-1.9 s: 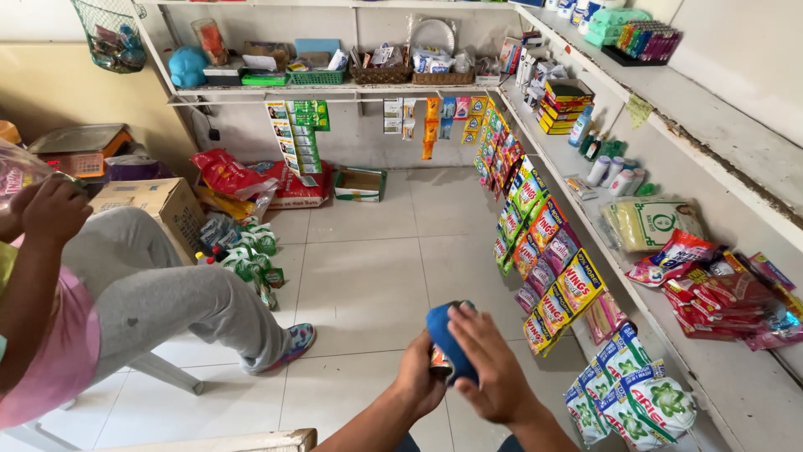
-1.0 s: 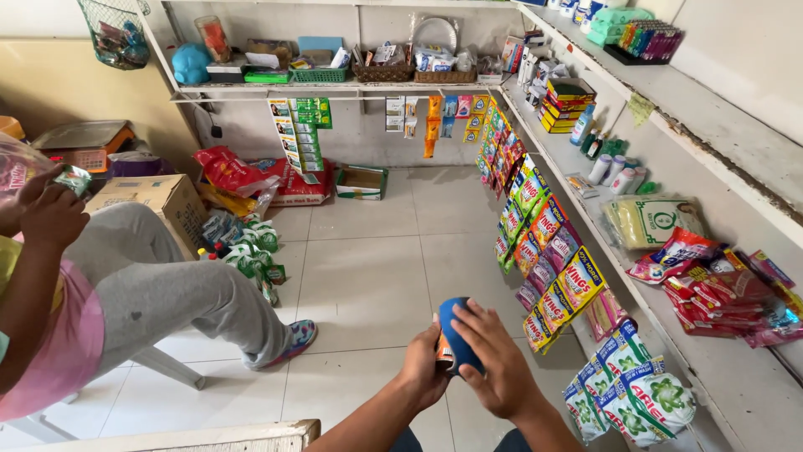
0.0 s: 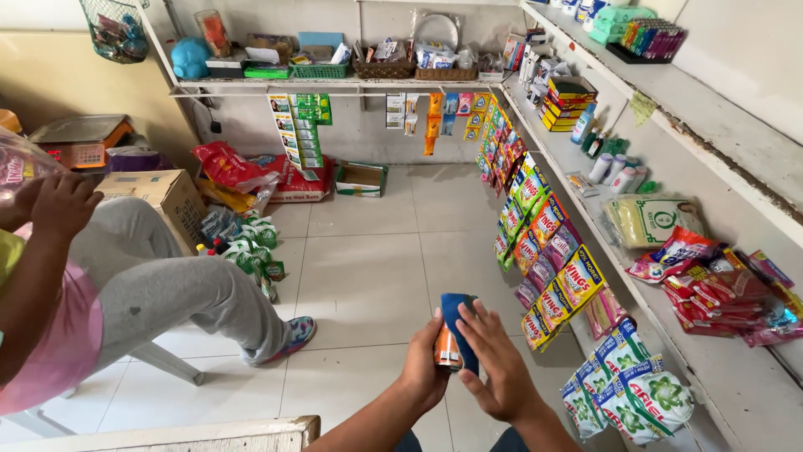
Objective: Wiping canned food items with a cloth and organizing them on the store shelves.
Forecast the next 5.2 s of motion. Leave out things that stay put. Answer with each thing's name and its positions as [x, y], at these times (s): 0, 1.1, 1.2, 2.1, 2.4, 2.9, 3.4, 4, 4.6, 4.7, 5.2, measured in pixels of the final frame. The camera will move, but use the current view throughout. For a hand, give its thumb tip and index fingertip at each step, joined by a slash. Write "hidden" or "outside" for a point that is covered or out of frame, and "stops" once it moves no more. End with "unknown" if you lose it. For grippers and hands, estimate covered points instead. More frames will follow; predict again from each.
small orange-labeled can: [449, 344] [439, 338] [438, 339] [437, 335] [437, 334] [433, 328] [431, 341] [432, 345] [435, 342] [433, 338] [435, 329]
blue cloth: [462, 329] [449, 329] [447, 332] [437, 336] [447, 338] [441, 335] [440, 335] [445, 329] [446, 329] [448, 326] [454, 337]
left hand: [435, 318]/[464, 319] [422, 310]/[459, 309] [423, 310]/[457, 313] [423, 307]/[448, 309] [422, 313]/[445, 321] [413, 309]/[443, 316] [417, 310]/[445, 314] [424, 309]/[455, 307] [427, 308]/[462, 307] [424, 311]/[457, 312] [422, 305]/[450, 311]
right hand: [459, 370]/[460, 321] [441, 378]/[447, 321] [428, 391]/[441, 329] [422, 359]/[435, 310] [415, 395]/[434, 346] [409, 395]/[431, 342] [410, 379]/[439, 318] [418, 371]/[448, 311] [421, 370]/[450, 308] [416, 394]/[447, 327] [424, 376]/[454, 320]

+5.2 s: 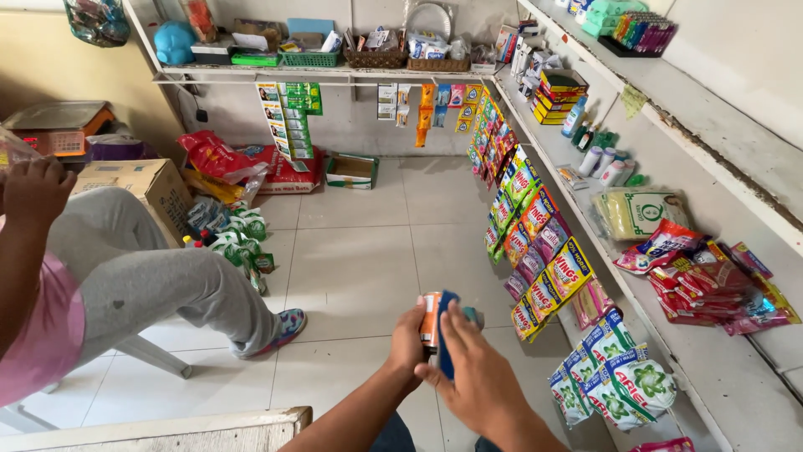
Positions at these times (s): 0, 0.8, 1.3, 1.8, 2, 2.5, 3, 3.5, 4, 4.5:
right hand: [418, 367]/[450, 313] [411, 377]/[446, 317] [405, 384]/[444, 321] [421, 388]/[449, 326] [422, 375]/[457, 310] [424, 393]/[426, 330] [448, 359]/[448, 309] [445, 377]/[437, 328] [441, 389]/[432, 338] [456, 346]/[448, 314]

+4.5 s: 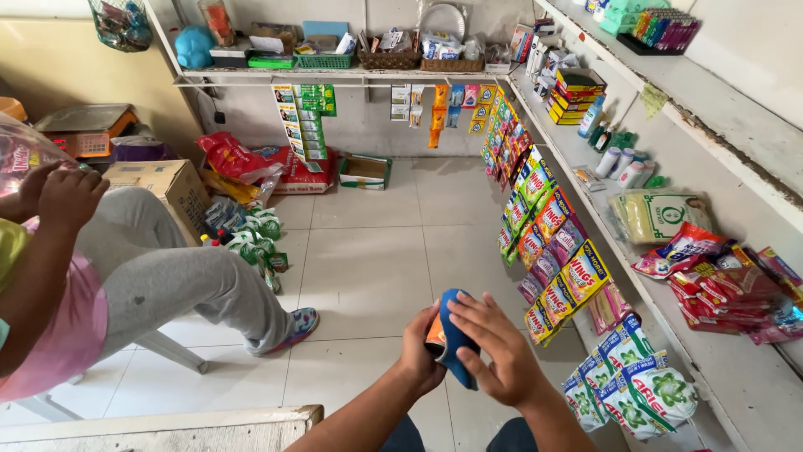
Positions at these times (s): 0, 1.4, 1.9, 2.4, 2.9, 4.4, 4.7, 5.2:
small orange-labeled can: [438, 331] [450, 318] [440, 327] [442, 317] [440, 317] [438, 326] [442, 321] [441, 329]
blue cloth: [459, 333] [450, 337] [461, 328] [452, 339] [455, 338] [453, 343] [455, 347] [456, 351]
right hand: [459, 349]/[452, 316] [443, 382]/[437, 330] [451, 361]/[455, 305] [448, 374]/[451, 311] [444, 375]/[452, 309] [455, 362]/[456, 305] [457, 365]/[456, 311] [460, 383]/[453, 317]

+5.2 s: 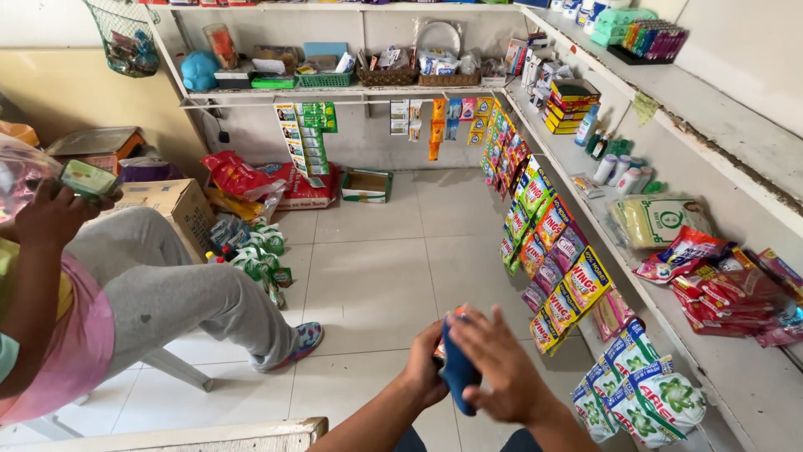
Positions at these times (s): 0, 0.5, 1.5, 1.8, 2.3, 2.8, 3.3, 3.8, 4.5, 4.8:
small orange-labeled can: [445, 342] [450, 340] [454, 346] [453, 350] [460, 355] [449, 355] [457, 351] [448, 359] [465, 348] [478, 356]
blue cloth: [459, 362] [462, 361] [476, 357] [470, 366] [478, 347] [465, 364] [475, 355] [462, 374] [485, 365] [499, 348]
left hand: [444, 314]/[474, 317] [446, 316]/[480, 322] [449, 320]/[477, 322] [451, 322]/[480, 323] [453, 325]/[477, 328] [453, 320]/[484, 328] [458, 327]/[488, 335] [452, 327]/[478, 334] [453, 321]/[479, 335] [467, 329]/[493, 335]
right hand: [464, 394]/[456, 328] [470, 376]/[463, 321] [482, 340]/[469, 317] [474, 355]/[460, 336] [478, 345]/[468, 322] [464, 370]/[454, 337] [479, 352]/[476, 315] [463, 377]/[455, 339] [493, 334]/[497, 320] [507, 319]/[518, 307]

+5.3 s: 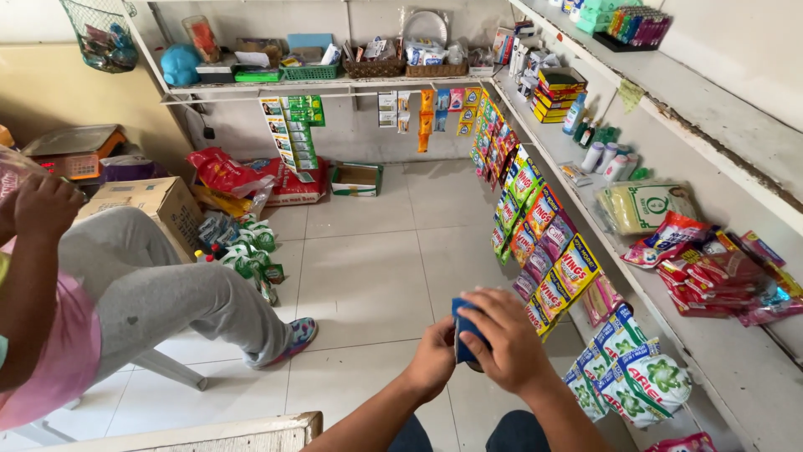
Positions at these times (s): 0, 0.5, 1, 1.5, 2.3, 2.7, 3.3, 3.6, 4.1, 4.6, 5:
small orange-labeled can: [469, 347] [463, 355] [477, 385] [456, 342] [453, 325] [461, 320] [456, 317] [463, 316] stops
blue cloth: [469, 330] [475, 339] [493, 370] [472, 326] [475, 315] [483, 317] [476, 310] [483, 318] [483, 321] [485, 326] [487, 332]
left hand: [472, 338]/[481, 322] [468, 363]/[470, 345] [482, 397]/[486, 366] [468, 349]/[461, 317] [459, 335]/[454, 302] [469, 334]/[463, 303] [462, 331]/[456, 300] [466, 332]/[462, 300] stops
right hand: [463, 334]/[463, 308] [477, 385]/[475, 347] [499, 416]/[503, 377] [481, 367]/[473, 334] [484, 354]/[481, 322] [488, 345]/[484, 307] [479, 357]/[476, 318] [486, 347]/[485, 300] [485, 349]/[484, 313] [482, 354]/[483, 319] [487, 341]/[482, 305]

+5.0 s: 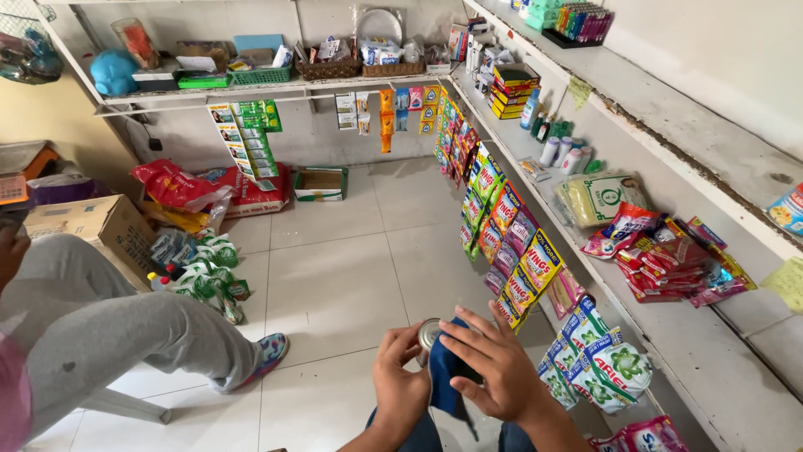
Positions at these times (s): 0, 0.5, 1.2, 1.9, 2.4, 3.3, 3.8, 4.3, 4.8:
small orange-labeled can: [429, 342] [427, 352] [442, 352] [426, 344] [425, 345] [429, 350] [433, 356] [434, 358] [438, 361]
blue cloth: [450, 370] [444, 357] [466, 347] [438, 358] [438, 332] [443, 352] [448, 357] [451, 372] [458, 362]
left hand: [428, 358]/[426, 321] [430, 363]/[430, 326] [450, 371]/[440, 334] [435, 363]/[422, 328] [428, 360]/[422, 328] [442, 368]/[428, 335] [445, 375]/[431, 342] [442, 374]/[435, 340] [448, 377]/[440, 339]
right hand: [450, 382]/[444, 337] [433, 376]/[430, 329] [469, 334]/[476, 320] [448, 358]/[438, 339] [436, 381]/[428, 357] [442, 363]/[440, 344] [451, 363]/[445, 349] [446, 375]/[439, 359] [456, 346]/[456, 334]

